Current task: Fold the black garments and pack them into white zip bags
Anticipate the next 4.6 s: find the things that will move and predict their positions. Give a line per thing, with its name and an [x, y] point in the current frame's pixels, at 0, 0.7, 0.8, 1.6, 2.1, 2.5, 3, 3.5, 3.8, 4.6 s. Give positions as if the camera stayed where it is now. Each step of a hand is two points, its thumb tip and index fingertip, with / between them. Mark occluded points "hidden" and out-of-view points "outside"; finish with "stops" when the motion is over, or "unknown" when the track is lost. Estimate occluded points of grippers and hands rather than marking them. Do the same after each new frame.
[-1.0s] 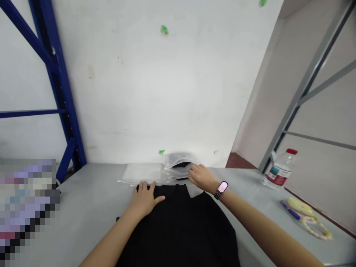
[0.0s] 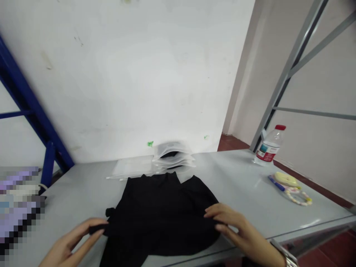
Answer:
black garment: [161, 215] [168, 205] [167, 204] [163, 204] [173, 206] [175, 201] [169, 195] [164, 176] stops
left hand: [103, 231]/[107, 224] [144, 182]/[142, 178] [146, 181]/[143, 180] [107, 217]/[114, 228] [164, 194]/[165, 190] [167, 205]/[166, 198] [162, 180]/[167, 178] [158, 175]/[150, 152] [162, 176]/[150, 153] [163, 177]/[153, 156]
right hand: [215, 223]/[207, 223] [195, 183]/[194, 179] [196, 182]/[194, 179] [215, 197]/[210, 202] [204, 196]/[199, 196] [205, 201]/[195, 196] [189, 149]/[183, 149] [181, 158]/[166, 163] [172, 178]/[169, 160] [170, 179]/[167, 173]

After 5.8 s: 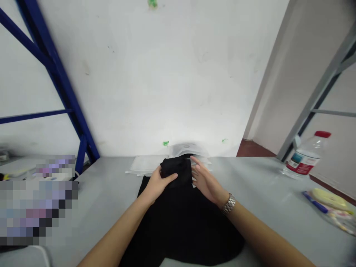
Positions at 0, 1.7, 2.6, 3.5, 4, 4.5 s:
black garment: [177, 171] [189, 183] [188, 177] [188, 172] [189, 180] [183, 175]
white zip bag: [146, 165] [160, 167] [167, 170] [169, 174] [188, 176] [183, 174]
left hand: [179, 174]/[174, 166] [169, 180]/[172, 179] [174, 179]/[178, 175] [185, 192]/[192, 194] [184, 182]/[184, 168] [157, 159]/[165, 160]
right hand: [194, 168]/[189, 158] [192, 176]/[185, 176] [190, 173]/[187, 173] [184, 178]/[182, 167] [193, 170]/[184, 168] [191, 157]/[189, 155]

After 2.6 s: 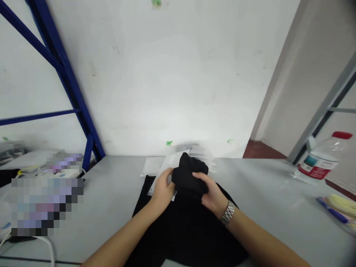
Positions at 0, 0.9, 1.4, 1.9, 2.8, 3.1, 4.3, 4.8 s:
black garment: [190, 178] [191, 173] [191, 181] [185, 176] [191, 146] [189, 149] [187, 152] [185, 151]
white zip bag: [169, 171] [170, 175] [189, 178] [185, 174] [188, 147] stops
left hand: [176, 179]/[180, 175] [187, 193]/[194, 195] [186, 183]/[186, 169] [159, 159]/[167, 160] [158, 168]/[158, 169] [159, 168]/[161, 169] [164, 171]/[164, 170] [164, 170]/[164, 169]
right hand: [193, 174]/[189, 174] [186, 179]/[184, 167] [196, 171]/[186, 168] [194, 158]/[192, 155] [192, 146]/[189, 147] [187, 151]/[186, 153] [190, 152]/[188, 154] [187, 152]/[184, 148]

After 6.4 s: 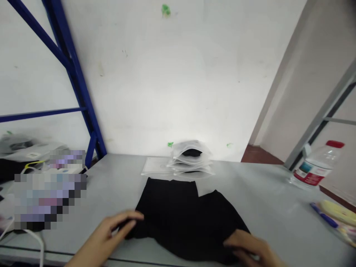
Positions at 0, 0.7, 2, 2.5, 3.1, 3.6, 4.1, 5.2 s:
black garment: [184, 221] [184, 207] [184, 193] [183, 189] [182, 190] [187, 193] [194, 187] [190, 180]
left hand: [134, 218]/[142, 215] [154, 185]/[158, 186] [176, 169]/[182, 167] [173, 166]/[176, 159] [176, 166]/[182, 172] [186, 178]/[185, 174] [180, 172]/[187, 170] [159, 172]/[162, 174]
right hand: [229, 244]/[220, 242] [226, 197]/[221, 194] [206, 170]/[197, 169] [190, 190]/[187, 185] [186, 184]/[185, 175] [188, 184]/[183, 181] [195, 178]/[192, 177] [194, 178]/[191, 170]

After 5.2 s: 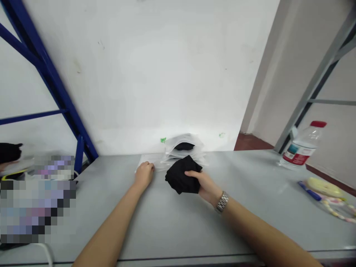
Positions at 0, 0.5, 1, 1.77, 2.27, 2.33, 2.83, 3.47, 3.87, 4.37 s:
black garment: [183, 175] [179, 181] [184, 188] [184, 187] [184, 181] [185, 180] [183, 192] [181, 188] [180, 183] [177, 191]
white zip bag: [151, 162] [155, 187] [152, 187] [164, 188] [177, 177] [178, 175] [164, 184] [142, 165] stops
left hand: [153, 170]/[156, 172] [167, 178]/[166, 181] [173, 176]/[173, 182] [185, 192]/[190, 190] [193, 202]/[197, 204] [193, 199]/[196, 199] [154, 180]/[156, 175] [152, 174]/[152, 173] [180, 186]/[176, 165] [157, 177]/[157, 170]
right hand: [186, 173]/[184, 165] [181, 178]/[178, 172] [181, 182]/[179, 175] [179, 184]/[174, 175] unknown

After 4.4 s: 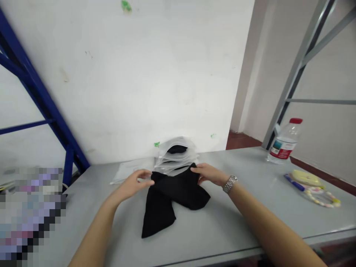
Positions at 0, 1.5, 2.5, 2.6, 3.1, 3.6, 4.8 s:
black garment: [172, 194] [158, 216] [165, 151] [169, 186] [172, 208] [180, 214] [180, 214]
left hand: [152, 182]/[151, 176] [152, 227]/[154, 218] [109, 174]/[97, 181] [122, 217]/[119, 220] [155, 235]/[154, 207] [173, 210]/[165, 190] [165, 194]/[161, 180]
right hand: [191, 169]/[195, 176] [188, 182]/[192, 180] [233, 151]/[232, 152] [231, 175]/[229, 176] [203, 194]/[199, 190] [183, 192]/[178, 185] [192, 175]/[187, 171]

